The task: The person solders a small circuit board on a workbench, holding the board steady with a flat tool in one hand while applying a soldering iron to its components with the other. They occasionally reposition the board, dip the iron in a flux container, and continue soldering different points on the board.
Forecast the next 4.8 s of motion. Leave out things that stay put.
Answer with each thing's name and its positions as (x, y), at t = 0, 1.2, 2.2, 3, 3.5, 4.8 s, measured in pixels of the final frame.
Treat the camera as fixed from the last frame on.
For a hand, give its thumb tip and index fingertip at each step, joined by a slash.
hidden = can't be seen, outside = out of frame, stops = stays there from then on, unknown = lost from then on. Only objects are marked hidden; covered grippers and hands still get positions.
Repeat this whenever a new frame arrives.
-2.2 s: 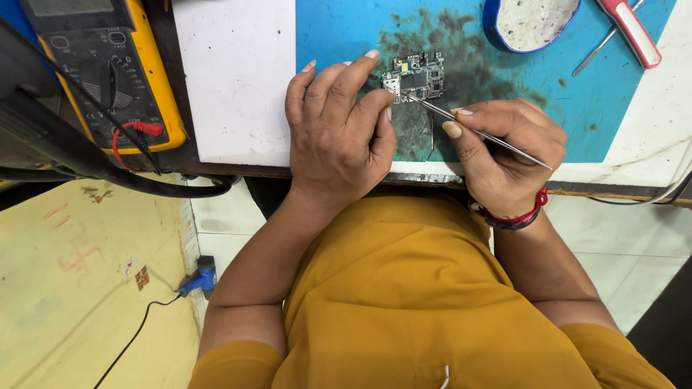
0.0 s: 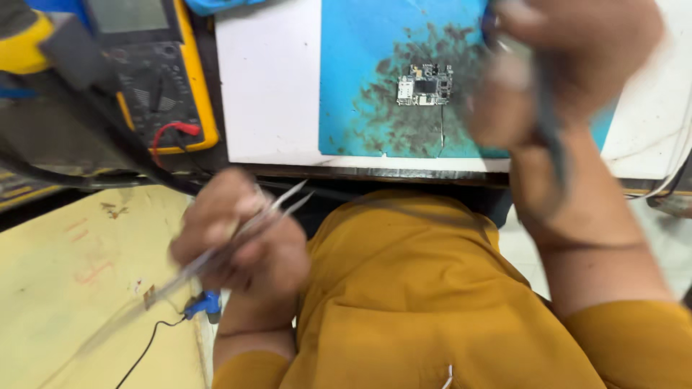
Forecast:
flat metal tweezers: (240, 232) (364, 116) (309, 189) (261, 223) (218, 232) (260, 251)
gray corded soldering iron: (546, 108) (473, 168) (440, 129) (309, 177) (317, 174) (516, 175)
left hand: (257, 241)/(231, 221) (400, 100)/(391, 95) (342, 186)/(333, 179) (271, 230)/(276, 229) (227, 228)/(225, 226) (273, 234)/(269, 237)
right hand: (572, 74)/(618, 22) (451, 136)/(458, 130) (413, 132)/(428, 101) (297, 187)/(301, 179) (323, 175)/(306, 174) (476, 163)/(530, 168)

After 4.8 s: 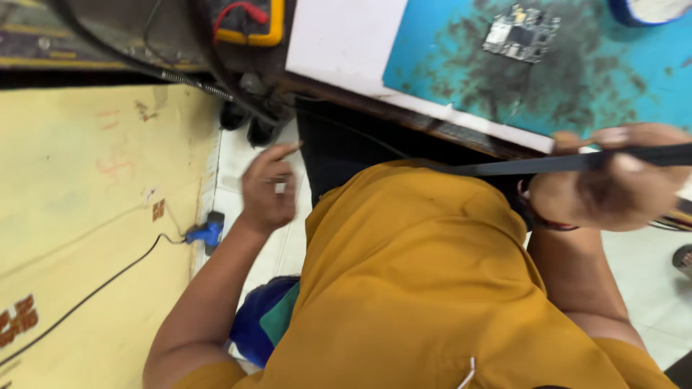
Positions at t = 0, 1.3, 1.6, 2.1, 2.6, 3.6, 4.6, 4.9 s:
flat metal tweezers: (280, 186) (359, 206) (411, 74) (452, 62) (446, 34) (452, 38) outside outside
gray corded soldering iron: (595, 161) hidden (612, 156) (581, 150) (577, 157) (573, 144) (588, 141) (591, 148)
left hand: (297, 173)/(292, 175) (387, 204)/(404, 187) (447, 76)/(450, 28) (499, 65)/(501, 41) (494, 36)/(488, 27) (497, 33)/(491, 27) outside (498, 3)/outside
right hand: (548, 141)/(617, 154) outside (596, 116)/(599, 116) (552, 97)/(565, 100) (538, 97)/(557, 104) (528, 86)/(546, 92) (539, 83)/(560, 74) (536, 82)/(548, 82)

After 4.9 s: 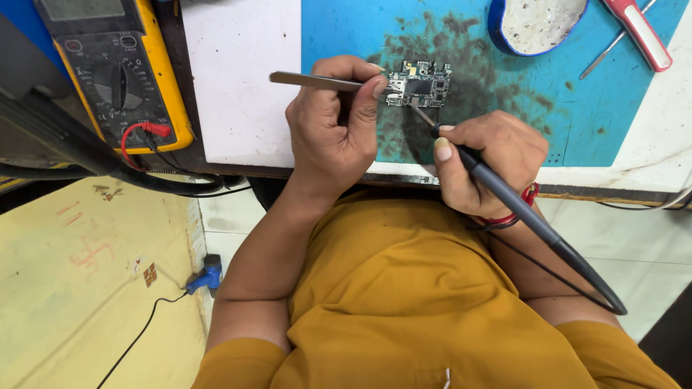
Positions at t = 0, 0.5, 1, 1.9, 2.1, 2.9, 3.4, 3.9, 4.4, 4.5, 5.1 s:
gray corded soldering iron: (504, 192) (502, 190) (503, 189) (503, 188) (503, 188) (505, 191) (498, 194) (489, 199) stops

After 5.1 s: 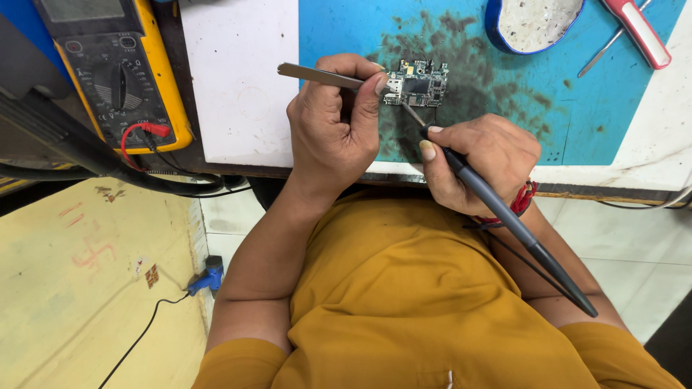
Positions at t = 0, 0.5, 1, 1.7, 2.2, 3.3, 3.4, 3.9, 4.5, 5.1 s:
gray corded soldering iron: (488, 196) (489, 194) (492, 194) (489, 194) (493, 194) (454, 136) (459, 139) (483, 171) (487, 184) (501, 163)
right hand: (427, 138)/(440, 134) (429, 136)/(442, 134) (431, 137)/(443, 134) (429, 137)/(442, 134) (431, 135)/(446, 133) (432, 103)/(445, 73) (432, 106)/(451, 76) (438, 129)/(453, 118) (430, 136)/(442, 131) (457, 122)/(481, 113)

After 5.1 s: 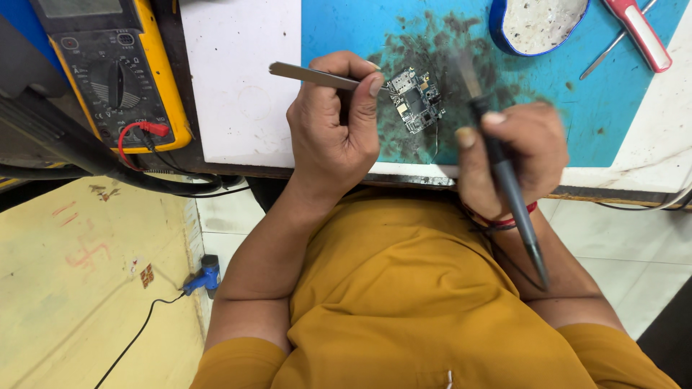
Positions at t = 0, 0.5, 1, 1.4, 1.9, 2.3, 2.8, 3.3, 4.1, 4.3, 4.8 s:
gray corded soldering iron: (502, 168) (525, 155) (522, 154) (522, 153) (517, 157) (514, 157) (512, 159) stops
right hand: (458, 126)/(483, 117) (456, 117)/(468, 118) (447, 114)/(460, 116) (446, 115)/(461, 115) (448, 117)/(462, 117) (442, 117)/(458, 117) stops

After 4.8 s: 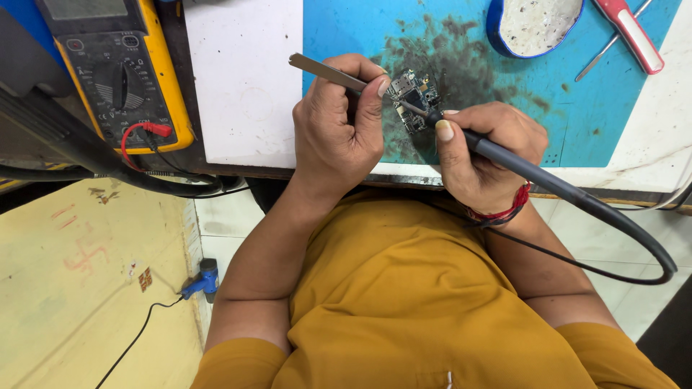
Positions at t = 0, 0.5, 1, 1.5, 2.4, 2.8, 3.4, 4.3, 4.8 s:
small green circuit board: (415, 102) (415, 102) (415, 102) (415, 102) (404, 100) (400, 85) stops
gray corded soldering iron: (510, 160) (509, 160) (508, 161) (508, 160) (447, 132) (446, 138) (517, 172) (518, 169) (525, 165)
left hand: (384, 77)/(377, 77) (385, 77)/(375, 77) (383, 78)/(374, 76) (384, 76)/(374, 76) (381, 81)/(369, 76) (384, 82)/(373, 76) (395, 85)/(382, 82) stops
right hand: (440, 118)/(457, 121) (440, 120)/(456, 123) (439, 120)/(455, 123) (443, 119)/(457, 120) (436, 122)/(435, 88) (435, 117)/(438, 84) (467, 131)/(474, 126) (458, 125)/(464, 126) (460, 122)/(466, 125)

